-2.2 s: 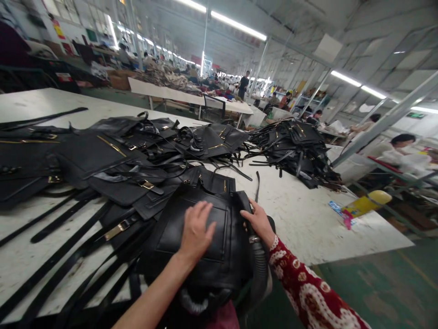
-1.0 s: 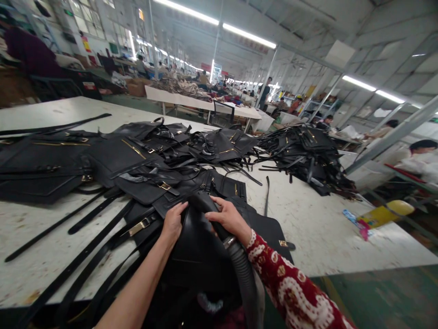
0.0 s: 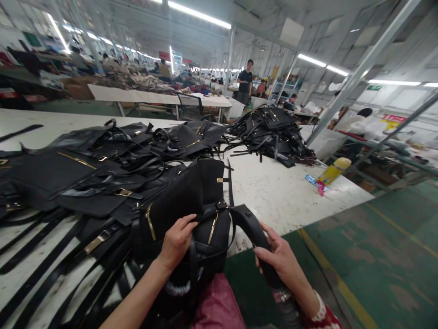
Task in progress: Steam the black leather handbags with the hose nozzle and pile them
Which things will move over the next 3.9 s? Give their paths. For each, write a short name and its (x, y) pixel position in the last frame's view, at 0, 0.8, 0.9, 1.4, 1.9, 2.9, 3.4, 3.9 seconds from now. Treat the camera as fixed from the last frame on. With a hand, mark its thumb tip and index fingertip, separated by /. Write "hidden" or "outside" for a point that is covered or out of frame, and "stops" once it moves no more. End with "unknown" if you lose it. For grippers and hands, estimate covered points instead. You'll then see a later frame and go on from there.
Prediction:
black hose nozzle: (253, 233) (204, 222) (198, 218) (189, 218) (212, 219) (207, 218) (237, 217) (261, 234)
black leather handbag: (177, 208) (181, 211) (176, 210) (167, 219) (178, 231) (182, 232) (185, 206) (189, 180)
left hand: (189, 230)/(198, 225) (167, 204)/(172, 195) (163, 204)/(166, 195) (149, 201)/(150, 196) (152, 214)/(162, 206) (164, 214)/(166, 210) unknown
right hand: (254, 247)/(256, 222) (215, 253)/(209, 213) (208, 248)/(202, 209) (199, 257)/(196, 210) (221, 258)/(219, 210) (215, 254)/(214, 211) (238, 242)/(240, 208) (261, 250)/(265, 228)

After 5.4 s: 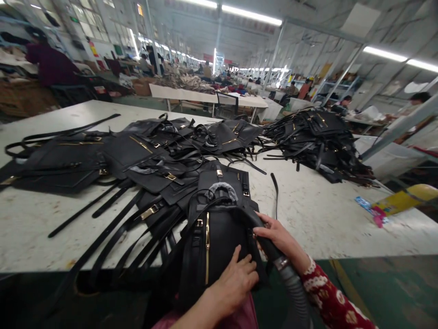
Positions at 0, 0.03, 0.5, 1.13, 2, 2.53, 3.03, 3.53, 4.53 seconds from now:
black hose nozzle: (255, 225) (254, 224) (253, 232) (214, 317) (251, 310) (274, 270) (236, 230) (216, 206) (254, 258)
black leather handbag: (220, 224) (221, 225) (222, 230) (223, 224) (224, 221) (230, 233) (226, 233) (224, 228) (146, 85)
left hand: (253, 284)/(256, 285) (253, 283)/(256, 284) (194, 312)/(196, 292) (184, 288)/(186, 289) (194, 272)/(192, 265) (216, 260)/(206, 229) (214, 257)/(207, 225) (215, 256)/(204, 225) (188, 111)/(167, 82)
right hand: (255, 228)/(251, 212) (254, 228)/(251, 212) (256, 247)/(254, 221) outside/(218, 308) outside/(256, 299) (285, 306)/(279, 264) (240, 246)/(231, 218) (209, 214)/(206, 196) (261, 291)/(256, 252)

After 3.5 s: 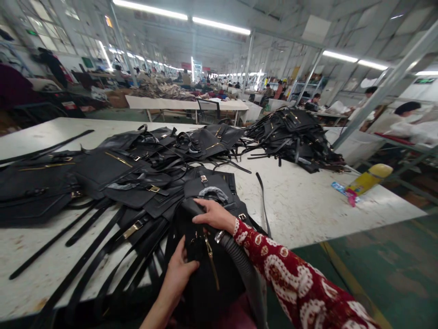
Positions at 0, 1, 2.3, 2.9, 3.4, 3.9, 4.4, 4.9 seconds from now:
black hose nozzle: (200, 212) (241, 256) (238, 232) (231, 239) (231, 233) (214, 234) (210, 243) (228, 228)
black leather handbag: (214, 233) (112, 99) (153, 149) stops
black leather handbag: hidden (210, 246) hidden (186, 262) (195, 263) (201, 279) (199, 278) (207, 265)
left hand: (202, 262)/(191, 233) (160, 122)/(136, 96) unknown
right hand: (193, 221)/(189, 204) (248, 287)/(242, 251) (239, 243)/(235, 220) (234, 254)/(230, 227) (234, 258)/(231, 223) (215, 252)/(214, 220) (214, 266)/(210, 232) (229, 252)/(225, 219)

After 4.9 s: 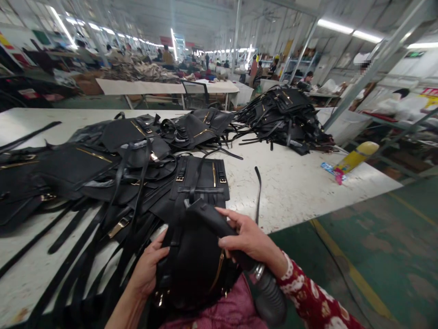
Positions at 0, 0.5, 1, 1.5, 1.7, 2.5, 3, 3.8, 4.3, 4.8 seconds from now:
black hose nozzle: (215, 221) (215, 262) (242, 220) (267, 211) (252, 232) (234, 223) (188, 231) (159, 255) (150, 259) (155, 280)
black leather handbag: (195, 260) (190, 252) (187, 233) (184, 214) (185, 218) (179, 226) (171, 234) (165, 234) (166, 233) (165, 237)
left hand: (177, 248)/(175, 226) (166, 245)/(160, 227) unknown
right hand: (216, 247)/(212, 211) (220, 300)/(216, 246) (244, 233)/(241, 210) (270, 231)/(270, 202) (255, 251)/(252, 221) (234, 243)/(236, 213) (189, 244)/(183, 221) (165, 273)/(156, 243) (157, 283)/(148, 245) (172, 311)/(154, 268)

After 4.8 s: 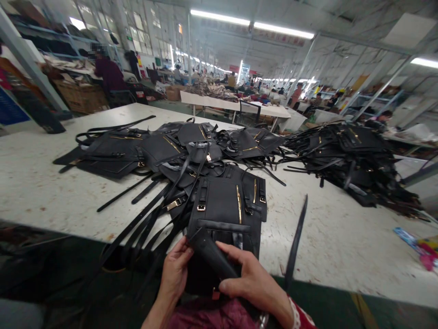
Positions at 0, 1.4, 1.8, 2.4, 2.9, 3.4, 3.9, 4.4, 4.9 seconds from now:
black hose nozzle: (214, 256) (238, 247) (237, 248) (275, 245) (318, 263) (312, 272) (254, 238) (253, 247) (232, 199)
black leather handbag: (220, 225) (235, 225) (238, 224) (235, 231) (222, 112) (226, 212) (223, 213) (223, 210) (217, 215)
left hand: (196, 250)/(192, 234) (214, 227)/(210, 214) (216, 230)/(210, 213) (228, 244)/(224, 246) (217, 177)/(229, 169) (219, 245)/(230, 230) (220, 244)/(227, 227) (218, 245)/(226, 238) (219, 241)/(224, 245)
right hand: (223, 290)/(214, 245) (249, 290)/(244, 245) (246, 287)/(241, 241) (277, 269)/(281, 240) (321, 286)/(325, 263) (316, 302)/(319, 273) (256, 261)/(258, 231) (256, 272)/(253, 238) (228, 204)/(226, 191)

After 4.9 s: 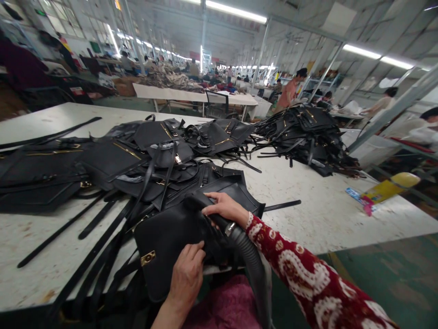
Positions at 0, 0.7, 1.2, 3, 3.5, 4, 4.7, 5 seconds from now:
black hose nozzle: (207, 206) (268, 207) (286, 215) (298, 224) (284, 224) (285, 237) (238, 231) (280, 230)
black leather handbag: (192, 228) (195, 223) (202, 222) hidden (105, 162) stops
black leather handbag: (222, 178) (222, 178) (222, 178) (222, 178) (220, 210) (224, 223) (232, 248) (200, 234)
left hand: (200, 256)/(206, 258) (201, 259)/(219, 238) (217, 254)/(236, 244) unknown
right hand: (202, 213)/(200, 197) (269, 216)/(265, 198) (287, 221)/(281, 207) (300, 230)/(299, 216) (288, 234)/(288, 219) (293, 258)/(292, 236) (243, 251)/(241, 219) (283, 250)/(283, 223)

